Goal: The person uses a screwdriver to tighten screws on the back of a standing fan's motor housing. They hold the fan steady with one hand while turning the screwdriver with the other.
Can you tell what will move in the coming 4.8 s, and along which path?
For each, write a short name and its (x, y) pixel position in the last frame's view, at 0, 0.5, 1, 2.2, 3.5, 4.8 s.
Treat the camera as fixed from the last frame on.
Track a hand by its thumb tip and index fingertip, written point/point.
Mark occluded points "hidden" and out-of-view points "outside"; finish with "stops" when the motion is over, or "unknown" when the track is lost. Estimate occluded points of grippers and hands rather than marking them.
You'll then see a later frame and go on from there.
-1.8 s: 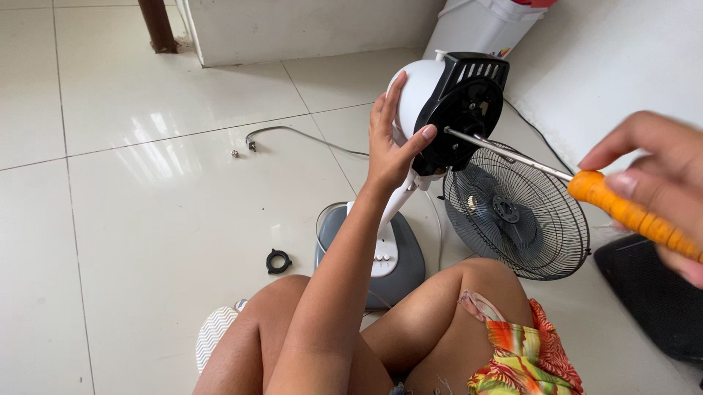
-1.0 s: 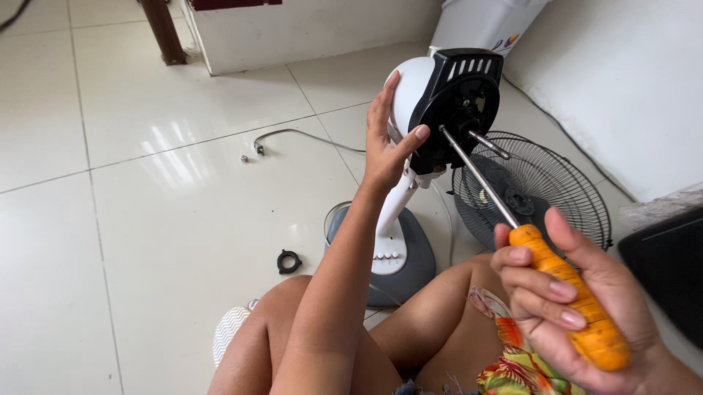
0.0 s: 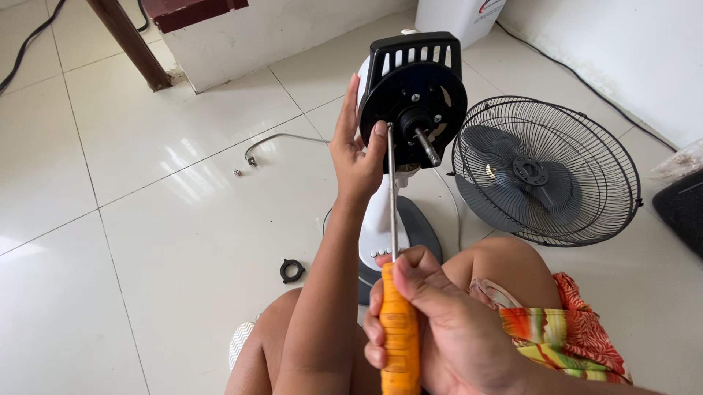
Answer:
orange-handled screwdriver: (395, 267) (426, 252) (424, 246) (382, 260) (407, 251) (461, 243)
left hand: (383, 120)/(355, 80) (380, 120)/(355, 81) (342, 138)/(340, 148) (381, 183)/(382, 198) (392, 174)/(400, 187) (398, 141)/(349, 59)
right hand: (406, 260)/(384, 270) (445, 249)/(407, 247) (452, 228)/(412, 248) (415, 280)/(375, 278) (432, 268)/(391, 277) (498, 262)/(458, 273)

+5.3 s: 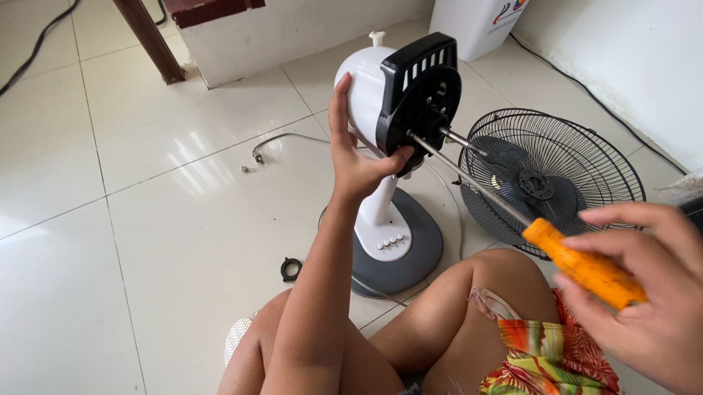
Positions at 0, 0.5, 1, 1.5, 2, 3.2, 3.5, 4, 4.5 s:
orange-handled screwdriver: (533, 227) (541, 223) (532, 232) (546, 219) (543, 221) (535, 240) (551, 251) (546, 233) (545, 230)
right hand: (566, 277)/(582, 239) (593, 271)/(609, 236) (571, 288)/(610, 238) (608, 242)/(589, 240) (599, 255)/(602, 225) (554, 276)/(556, 241) (569, 286)/(579, 245) (559, 263)/(568, 221) (560, 265)/(565, 224)

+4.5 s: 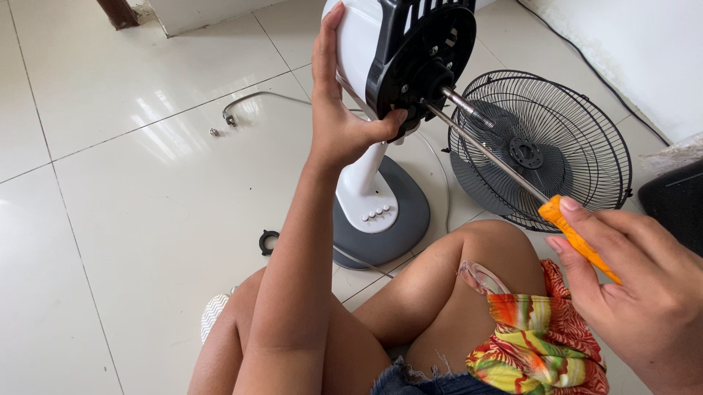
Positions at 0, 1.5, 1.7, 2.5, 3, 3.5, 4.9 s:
orange-handled screwdriver: (547, 204) (535, 204) (543, 196) (536, 200) (537, 199) (536, 206) (591, 205)
right hand: (558, 240)/(569, 198) (560, 244)/(590, 216) (580, 229)/(593, 213) (563, 247)/(590, 213) (559, 241)/(587, 209) (564, 240)/(574, 221) (603, 243)/(611, 205)

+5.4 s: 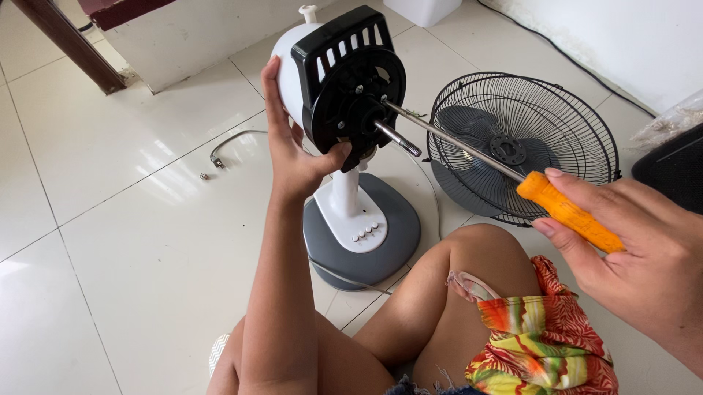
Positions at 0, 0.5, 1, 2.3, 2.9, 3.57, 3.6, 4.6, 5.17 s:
orange-handled screwdriver: (525, 181) (529, 181) (533, 174) (530, 173) (538, 161) (539, 153) (540, 153) (535, 163) (532, 169)
right hand: (541, 219)/(555, 167) (548, 221)/(561, 169) (559, 209)/(564, 171) (581, 215)/(611, 164) (580, 197)/(597, 177) (579, 191)/(611, 163) (582, 190)/(610, 162) (570, 200)/(586, 167) (557, 214)/(567, 166)

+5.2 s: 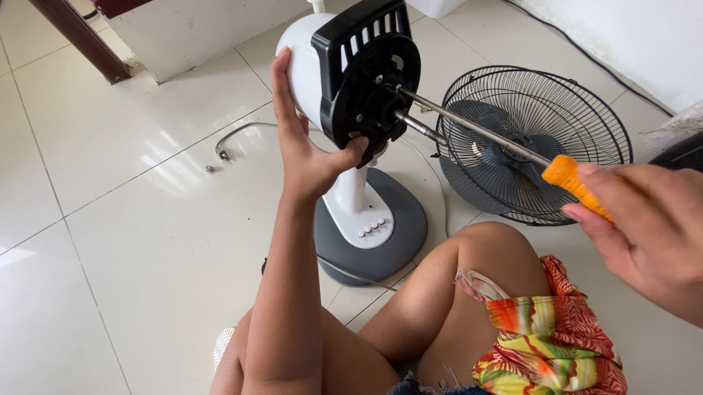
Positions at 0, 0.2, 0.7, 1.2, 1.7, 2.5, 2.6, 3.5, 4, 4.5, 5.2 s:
orange-handled screwdriver: (551, 167) (553, 162) (622, 149) (570, 148) (570, 144) (580, 142) (589, 136) (594, 134) (598, 133) (596, 130) (611, 114)
right hand: (575, 214)/(590, 165) (580, 202)/(580, 156) (641, 192)/(651, 144) (605, 188)/(601, 145) (604, 190)/(583, 156) (643, 180)/(644, 154) (646, 182)/(653, 155) unknown

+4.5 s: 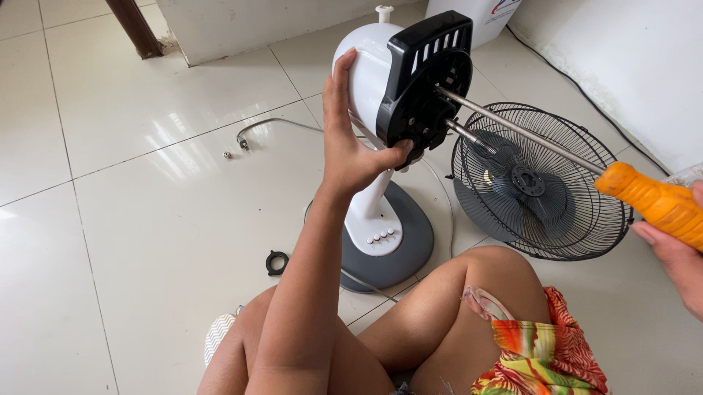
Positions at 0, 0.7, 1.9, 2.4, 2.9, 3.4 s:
orange-handled screwdriver: (604, 174) (615, 164) outside (557, 315) (566, 324) (576, 337)
standing fan body with motor housing: (391, 137) (393, 136) (350, 133) (383, 151) stops
black wire fan grille with center cap: (536, 181) (536, 181) (536, 181) (536, 181) (536, 181) (599, 146)
left hand: (404, 147)/(348, 55) (404, 146)/(352, 52) (359, 144)/(294, 41) (314, 168)/(253, 134) (333, 191)/(296, 166) (285, 172)/(242, 155)
right hand: (644, 231)/(662, 206) (646, 219)/(654, 214) outside (539, 330)/(559, 316) (520, 277)/(543, 255) (564, 207)/(583, 213)

